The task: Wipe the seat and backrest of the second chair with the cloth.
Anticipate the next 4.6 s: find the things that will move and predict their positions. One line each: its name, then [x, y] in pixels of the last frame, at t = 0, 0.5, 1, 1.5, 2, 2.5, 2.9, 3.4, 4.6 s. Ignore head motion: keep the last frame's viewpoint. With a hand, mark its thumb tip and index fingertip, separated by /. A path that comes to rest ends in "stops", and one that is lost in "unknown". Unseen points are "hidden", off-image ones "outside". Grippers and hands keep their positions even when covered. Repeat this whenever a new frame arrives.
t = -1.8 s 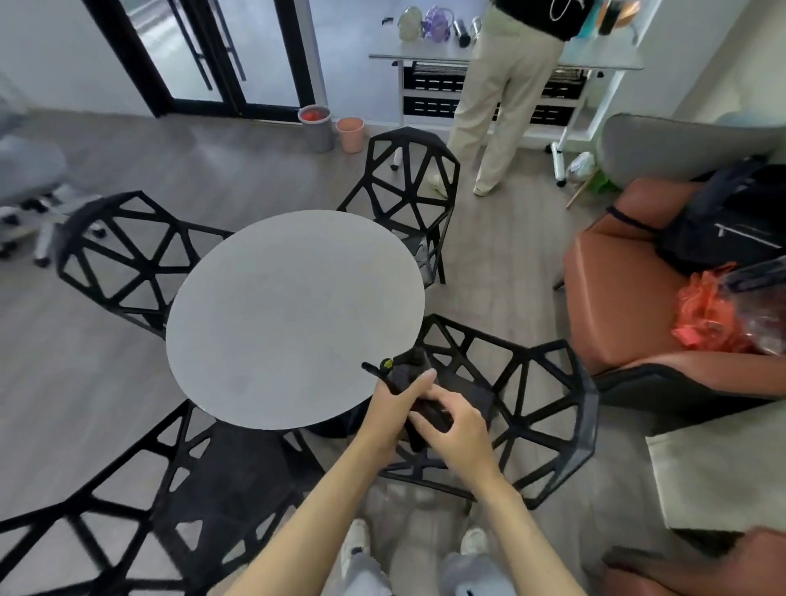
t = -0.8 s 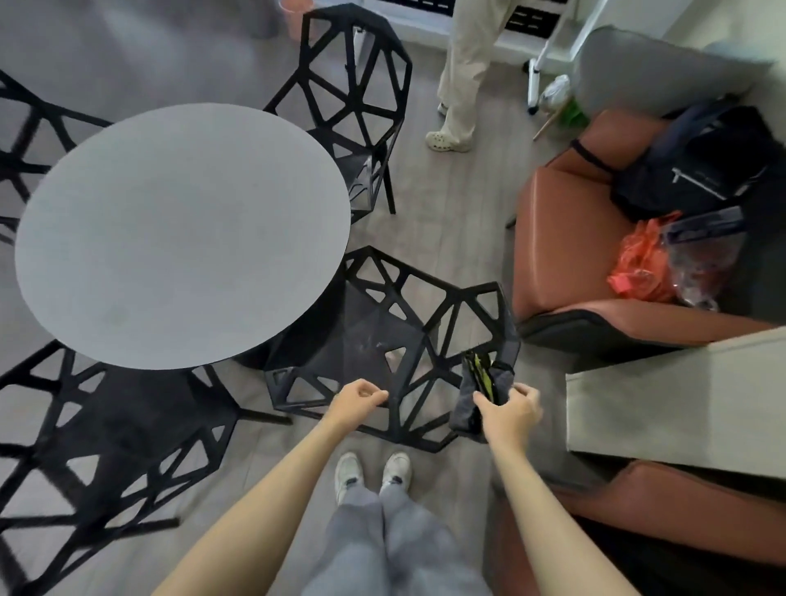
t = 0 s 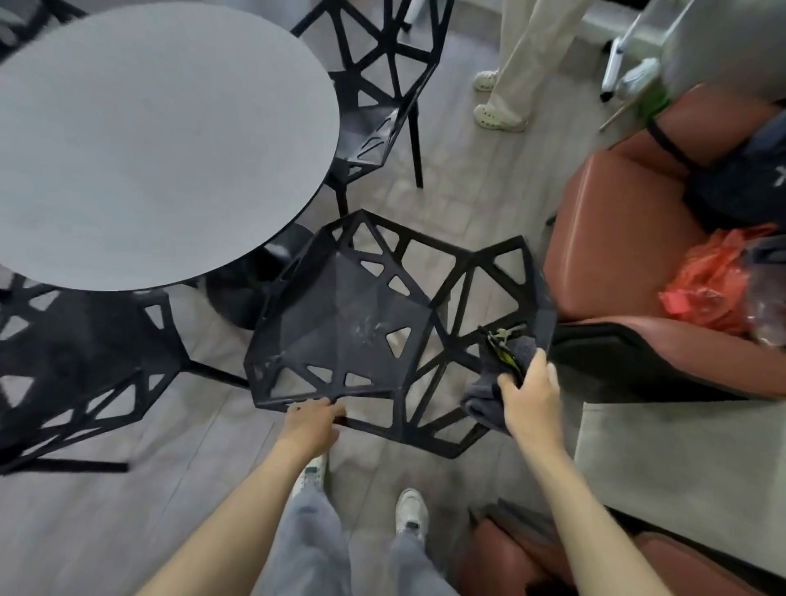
black geometric lattice chair: [366, 329] [409, 331] [392, 344] [388, 361] [384, 440] [354, 423] [352, 421] [346, 400] [336, 437]
dark grey and yellow-green cloth: [497, 375] [556, 315] [415, 402] [421, 398] [450, 454] [445, 404] [407, 464] [412, 430] [408, 405]
left hand: [331, 428]/[341, 415] [416, 424]/[404, 405] [368, 433]/[357, 414] [374, 436]/[361, 427] [422, 534]/[406, 518] [423, 491]/[409, 470] [287, 489]/[279, 471] [283, 478]/[286, 450] [337, 552]/[337, 528]
right hand: [508, 374]/[519, 361] [558, 321]/[581, 305] [425, 413]/[427, 399] [432, 410]/[437, 400] [462, 460]/[463, 451] [455, 409]/[455, 399] [416, 474]/[421, 463] [422, 438]/[424, 428] [424, 409]/[419, 402]

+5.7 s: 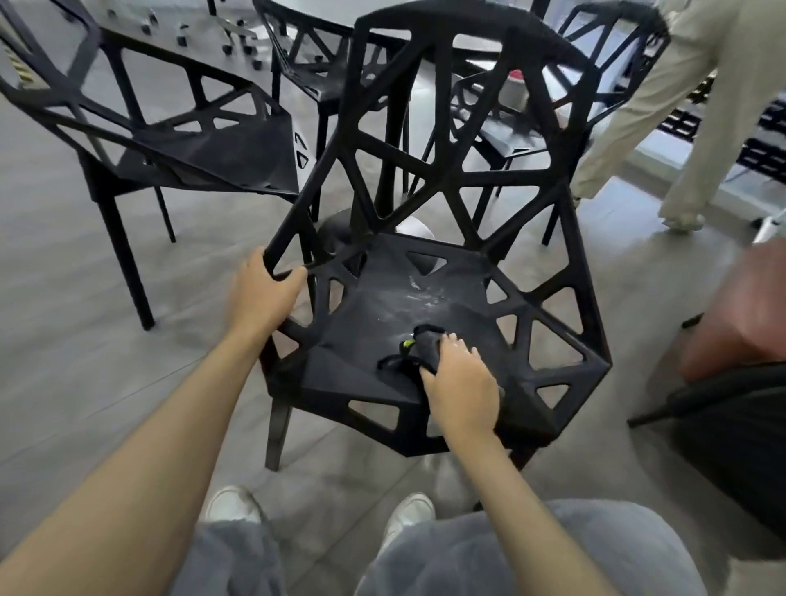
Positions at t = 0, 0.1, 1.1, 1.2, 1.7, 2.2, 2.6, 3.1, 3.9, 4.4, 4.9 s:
black geometric lattice chair: [421, 301] [422, 299] [438, 313] stops
dark grey and yellow-green cloth: [424, 348] [369, 342] [484, 421] [519, 412] [441, 423] [387, 418] [393, 422] [294, 409] [374, 348] [493, 336] [351, 298]
left hand: [304, 266]/[284, 260] [302, 263]/[284, 261] [324, 307]/[278, 279] [323, 301]/[277, 278] [325, 290]/[280, 272] [332, 295]/[282, 274] [324, 285]/[290, 275] [314, 284]/[296, 280] [330, 271]/[314, 252] [333, 266]/[314, 246] [331, 270]/[313, 253]
right hand: [422, 365]/[449, 331] [371, 351]/[401, 316] [484, 453]/[512, 407] [520, 445]/[549, 401] [445, 447]/[465, 405] [390, 439]/[406, 396] [433, 439]/[427, 395] [309, 436]/[312, 385] [389, 368]/[396, 341] [513, 356]/[512, 324] [361, 322]/[364, 287]

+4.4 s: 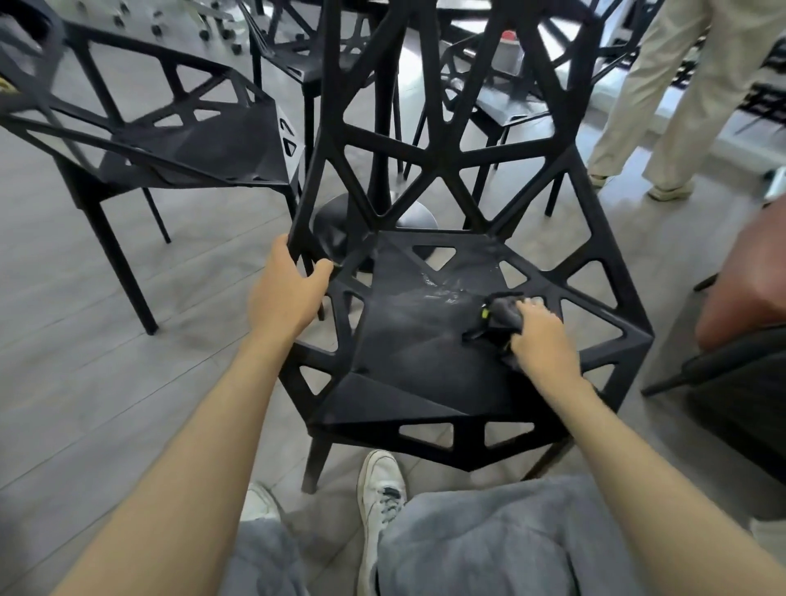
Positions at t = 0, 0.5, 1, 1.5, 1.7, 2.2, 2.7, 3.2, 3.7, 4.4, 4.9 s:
dark grey and yellow-green cloth: [501, 317] [352, 289] [473, 277] [438, 267] [471, 252] [427, 246] [382, 243] [375, 306] [385, 238] [348, 291] [341, 291]
left hand: [329, 258]/[308, 238] [328, 262]/[308, 246] [330, 256]/[306, 245] [338, 250]/[289, 219] [341, 247]/[306, 226] [343, 253]/[306, 226] [337, 251]/[316, 229] [330, 246]/[322, 232] [327, 247]/[320, 226] [307, 247]/[318, 220] [315, 243]/[333, 225]
right hand: [524, 336]/[521, 303] [364, 313]/[365, 277] [489, 297]/[486, 266] [466, 284]/[453, 244] [487, 271]/[494, 238] [452, 261]/[439, 227] [404, 260]/[394, 230] [400, 326]/[376, 290] [399, 258]/[393, 227] [371, 309]/[353, 273] [358, 311]/[345, 279]

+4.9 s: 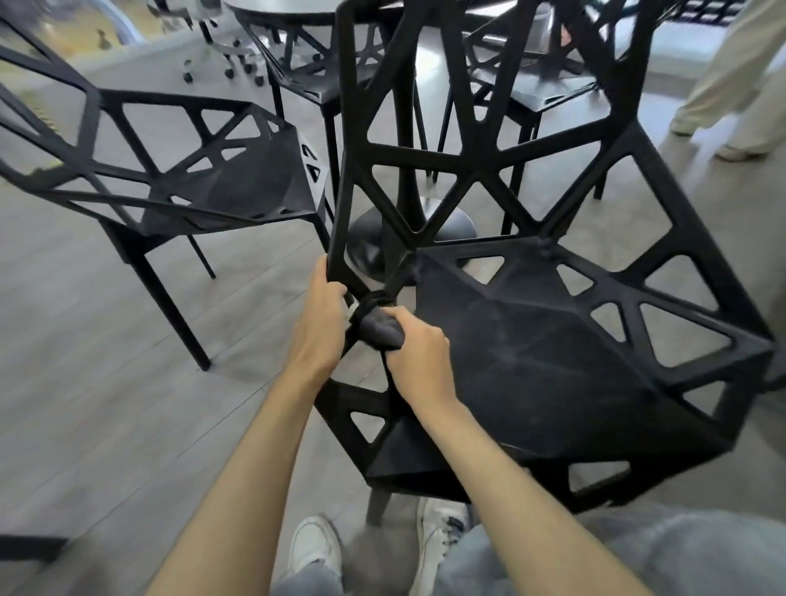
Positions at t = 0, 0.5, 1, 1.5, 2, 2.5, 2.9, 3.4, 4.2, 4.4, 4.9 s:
black geometric lattice chair: [494, 315] [492, 320] [481, 321] [479, 319] [476, 320] [473, 319] [470, 319] [471, 320] [472, 318] [470, 317] [476, 321]
dark grey and yellow-green cloth: [378, 324] [402, 321] [345, 383] [379, 317] [367, 324] [393, 346] [368, 351] [368, 354] [379, 320] [391, 294] [337, 376]
left hand: [343, 284]/[361, 259] [328, 298]/[331, 257] [318, 289]/[337, 264] [315, 297]/[342, 267] [317, 291]/[333, 265] [321, 294]/[329, 264] [321, 294]/[327, 264] [324, 288]/[324, 265] [322, 282]/[326, 264] [323, 282]/[331, 262] [322, 286]/[344, 263]
right hand: [398, 345]/[381, 312] [423, 347]/[408, 309] [357, 405]/[337, 374] [392, 322]/[379, 299] [374, 340]/[364, 316] [397, 329]/[414, 330] [355, 388]/[379, 272] [404, 391]/[357, 295] [383, 341]/[401, 331] [393, 308]/[395, 271] [326, 387]/[322, 359]

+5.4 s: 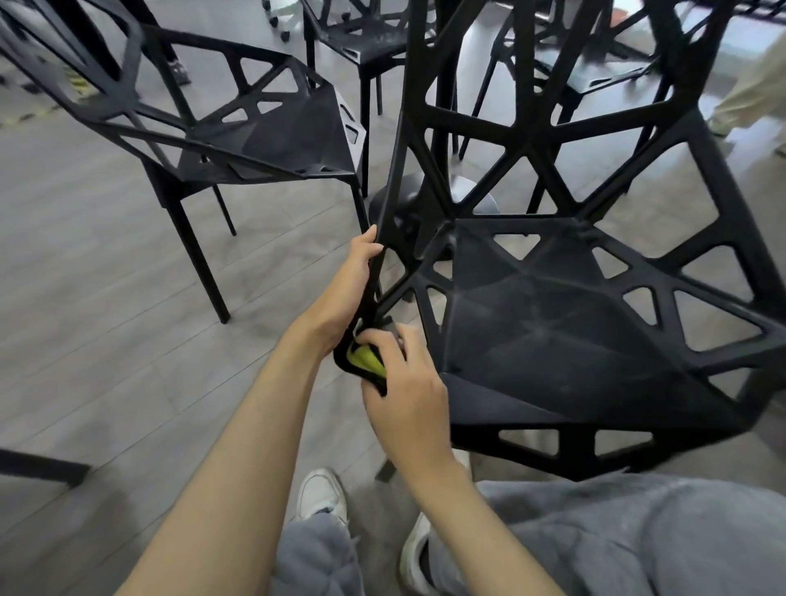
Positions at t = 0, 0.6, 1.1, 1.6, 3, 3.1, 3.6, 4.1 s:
black geometric lattice chair: [528, 291] [526, 288] [525, 287] [528, 287] [511, 276] [512, 279] [513, 272] [510, 254]
dark grey and yellow-green cloth: [367, 356] [444, 352] [446, 252] [455, 269] [400, 225] [413, 257] [403, 188] [409, 142]
left hand: [377, 246]/[392, 225] [382, 270]/[372, 253] [380, 271]/[379, 251] [382, 276]/[378, 252] [374, 237]/[407, 236] [373, 241]/[406, 235] [366, 233]/[378, 218] [388, 222]/[382, 199]
right hand: [368, 379]/[365, 338] [444, 366]/[437, 335] [442, 263]/[444, 239] [454, 283]/[454, 260] [395, 230]/[402, 204] [406, 260]/[413, 236] [400, 191]/[405, 166] [405, 147]/[407, 117]

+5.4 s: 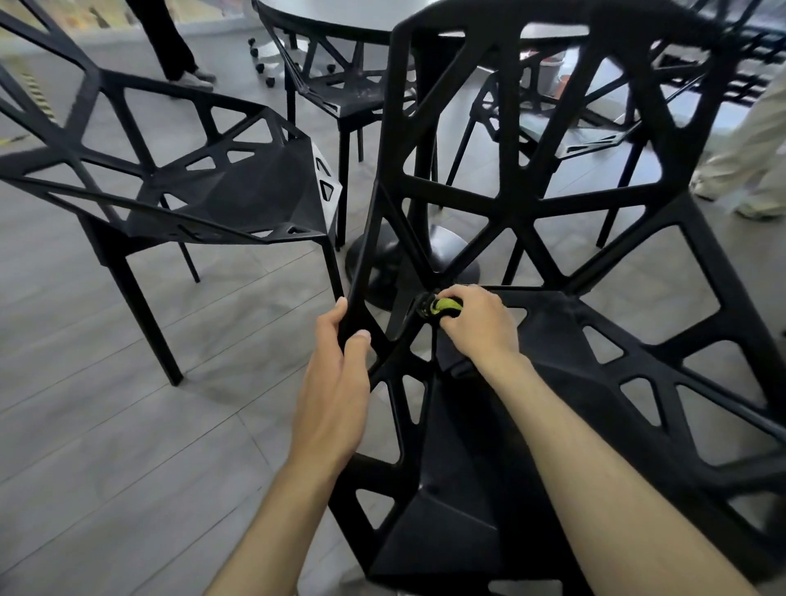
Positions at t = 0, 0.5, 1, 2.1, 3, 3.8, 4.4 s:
black geometric lattice chair: [518, 362] [517, 371] [519, 378] [530, 390] [511, 371] stops
dark grey and yellow-green cloth: [442, 308] [456, 317] [466, 407] [740, 500] [678, 379] [633, 352] [648, 395]
left hand: [356, 325]/[350, 294] [361, 331]/[345, 295] [368, 348]/[364, 314] [592, 504]/[565, 461] [651, 481]/[608, 445] [639, 460]/[604, 421] [628, 452]/[589, 416]
right hand: [446, 314]/[437, 297] [464, 329]/[457, 303] [473, 422]/[463, 393] [783, 521]/[750, 482] [701, 398]/[684, 366] [663, 367]/[641, 343] [675, 410]/[652, 385]

